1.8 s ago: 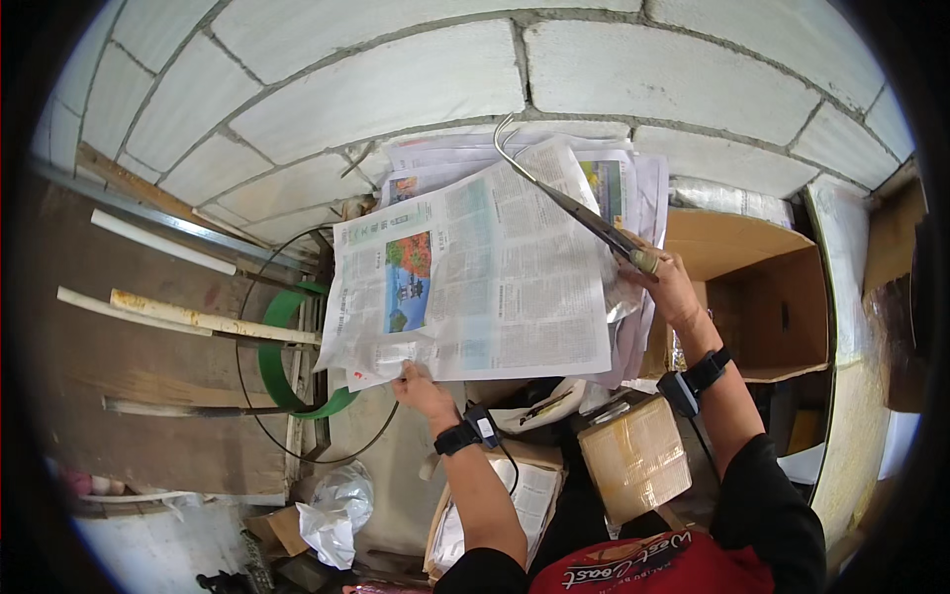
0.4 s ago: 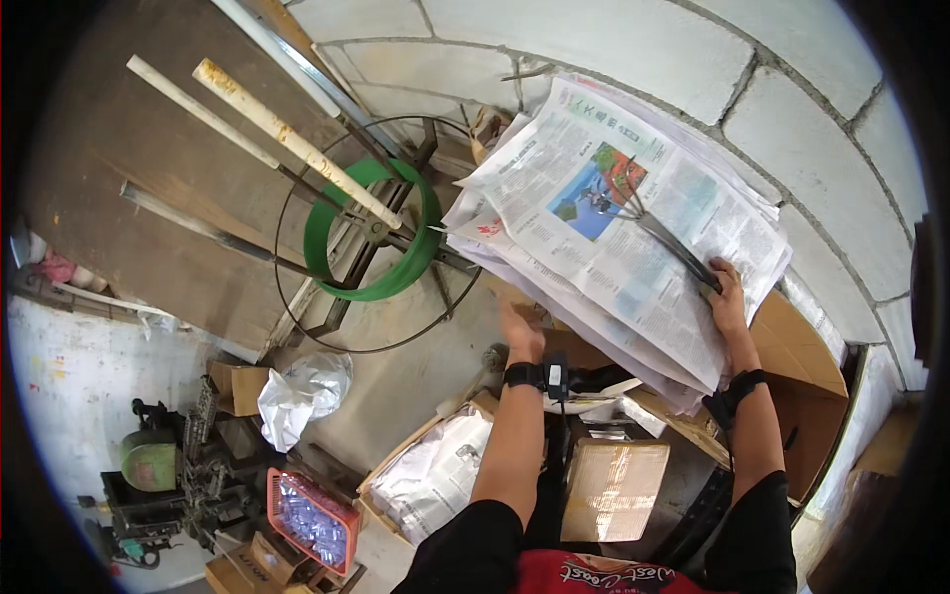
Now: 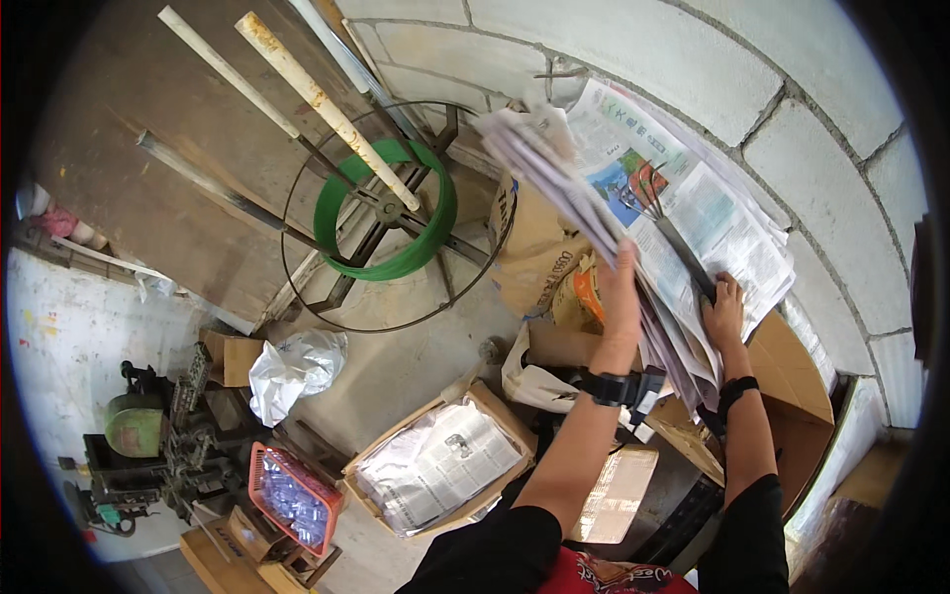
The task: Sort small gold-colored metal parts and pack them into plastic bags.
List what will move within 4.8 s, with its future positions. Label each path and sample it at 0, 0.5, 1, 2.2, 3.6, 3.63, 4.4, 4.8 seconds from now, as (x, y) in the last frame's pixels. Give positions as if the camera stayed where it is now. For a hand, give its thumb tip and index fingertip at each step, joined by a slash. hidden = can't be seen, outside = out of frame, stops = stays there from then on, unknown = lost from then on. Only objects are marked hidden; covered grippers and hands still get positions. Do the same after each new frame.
stack of newspapers: (638, 238) (636, 246) (569, 283) (431, 361) (447, 370) (444, 367) (352, 558) outside
metal hand rake: (675, 241) (675, 244) (737, 221) (719, 239) (715, 245) (715, 245) hidden hidden
left hand: (621, 244)/(613, 234) (597, 299)/(598, 294) (494, 339)/(501, 327) (348, 445)/(357, 433) (370, 448)/(372, 431) (370, 449)/(372, 432) (335, 587)/(325, 574) outside
right hand: (708, 305)/(716, 282) (708, 308)/(717, 285) (772, 294)/(778, 277) (704, 278)/(710, 259) (593, 264)/(602, 260) (592, 265)/(601, 260) (608, 506)/(607, 495) (549, 544)/(541, 537)

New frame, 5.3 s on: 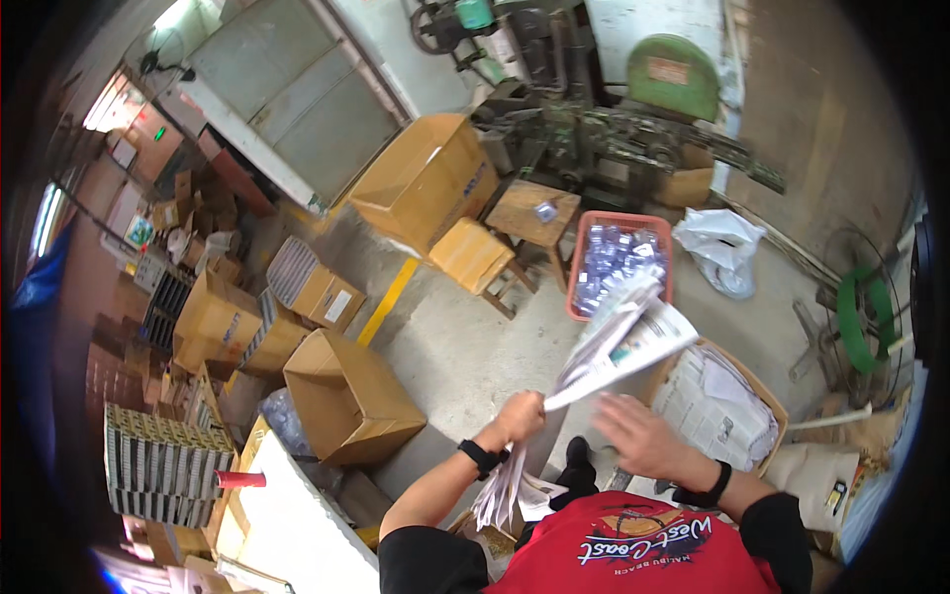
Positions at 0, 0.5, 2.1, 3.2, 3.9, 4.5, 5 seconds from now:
stack of newspapers: (576, 386) (462, 405) (320, 179) (389, 79) (428, 18) outside outside
left hand: (539, 416)/(537, 414) (448, 429)/(451, 428) (292, 214)/(293, 217) (357, 104)/(359, 102) (411, 28)/(410, 28) outside outside
right hand: (616, 447)/(601, 420) (468, 384)/(470, 380) (320, 159)/(321, 159) (391, 63)/(393, 63) (441, 11)/(441, 10) outside outside

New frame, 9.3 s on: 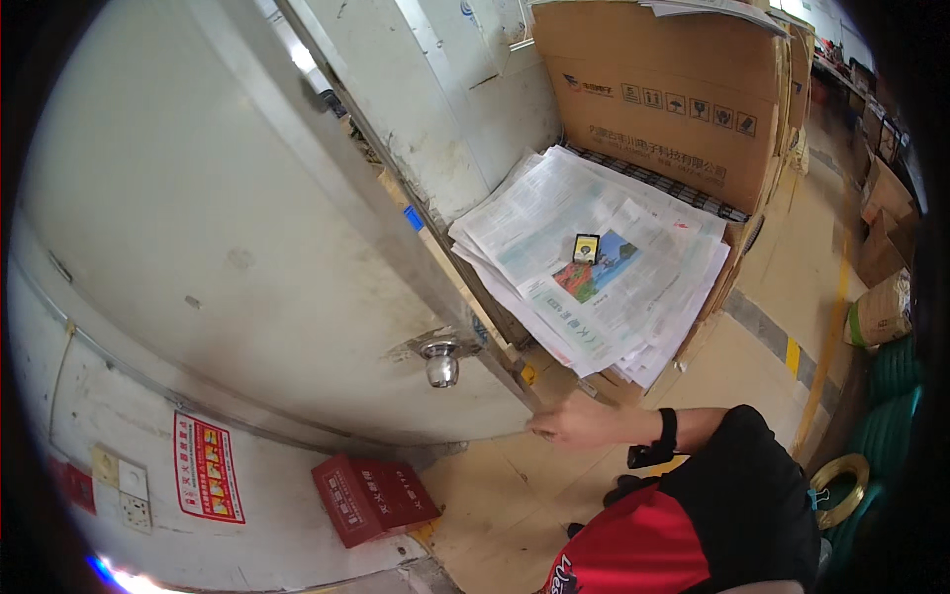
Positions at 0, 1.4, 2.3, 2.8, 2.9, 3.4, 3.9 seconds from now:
small yellow and black box: (586, 248) (586, 248) (586, 248) (586, 248) (586, 248) (566, 212) (564, 162)
thin wire with a dark end piece: hidden (561, 79) (708, 270) (678, 227) (656, 231) hidden hidden
right hand: (553, 438)/(531, 429) (564, 76)/(552, 79) (713, 263)/(706, 261) (684, 230)/(693, 207) (654, 237)/(659, 213) (566, 235)/(562, 200) (569, 183)/(564, 139)

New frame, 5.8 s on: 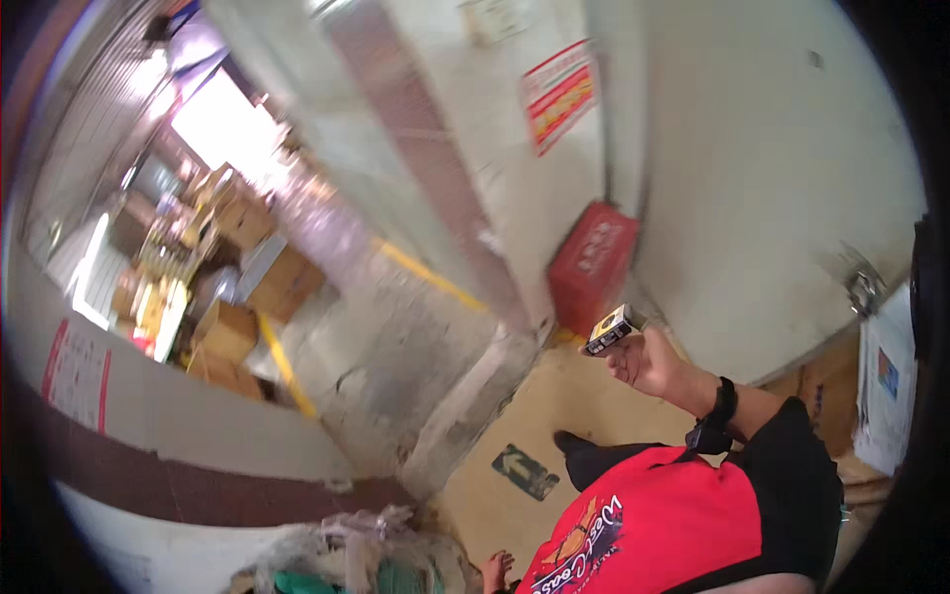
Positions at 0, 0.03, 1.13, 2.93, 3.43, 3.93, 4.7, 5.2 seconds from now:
small yellow and black box: (612, 330) (594, 330) (269, 300) hidden hidden hidden hidden hidden
left hand: (501, 552)/(504, 550) (498, 551)/(502, 549) (354, 477)/(359, 478) (224, 388)/(228, 388) (204, 376)/(209, 377) (192, 374)/(197, 377) (124, 441)/(121, 442) (126, 479)/(122, 483)
right hand: (637, 306)/(601, 332) (612, 310)/(581, 336) (267, 296)/(276, 304) (215, 316)/(216, 312) (226, 310)/(227, 310) (202, 354)/(204, 355) (189, 388)/(191, 387) (177, 397)/(180, 398)

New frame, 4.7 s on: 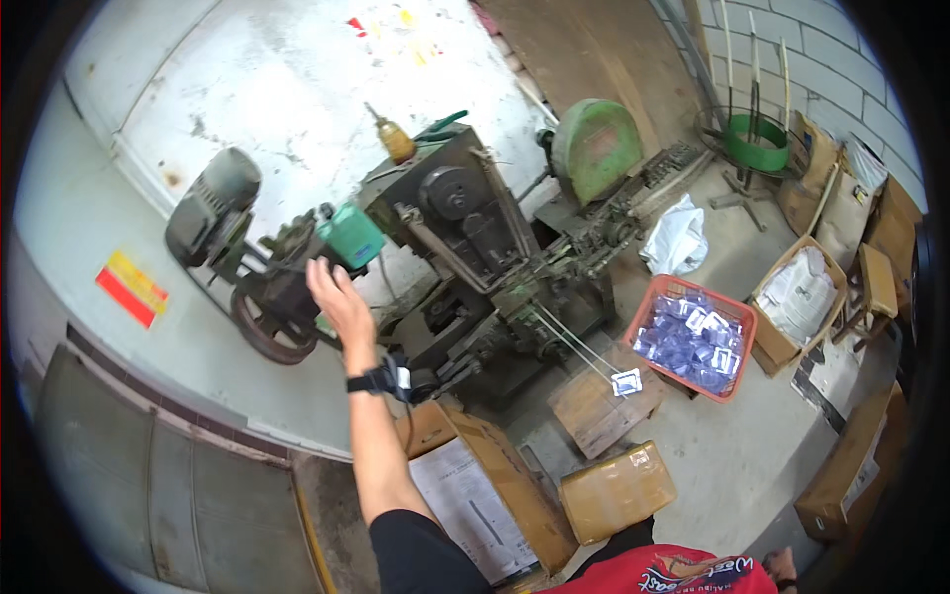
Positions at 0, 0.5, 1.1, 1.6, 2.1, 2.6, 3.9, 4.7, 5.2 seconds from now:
left hand: (339, 273)/(322, 262) (304, 228)/(297, 216) (394, 268)/(396, 268) (539, 473)/(534, 470) (620, 403)/(626, 403) (666, 348)/(668, 353) (776, 304)/(780, 308) (845, 281)/(837, 288) (872, 244)/(869, 249)
right hand: (769, 557)/(770, 558) (774, 530)/(773, 528) (776, 560)/(775, 560) (815, 521)/(813, 524) (789, 565)/(787, 563) (839, 492)/(837, 488) (887, 356)/(885, 360) (917, 329)/(913, 327) unknown

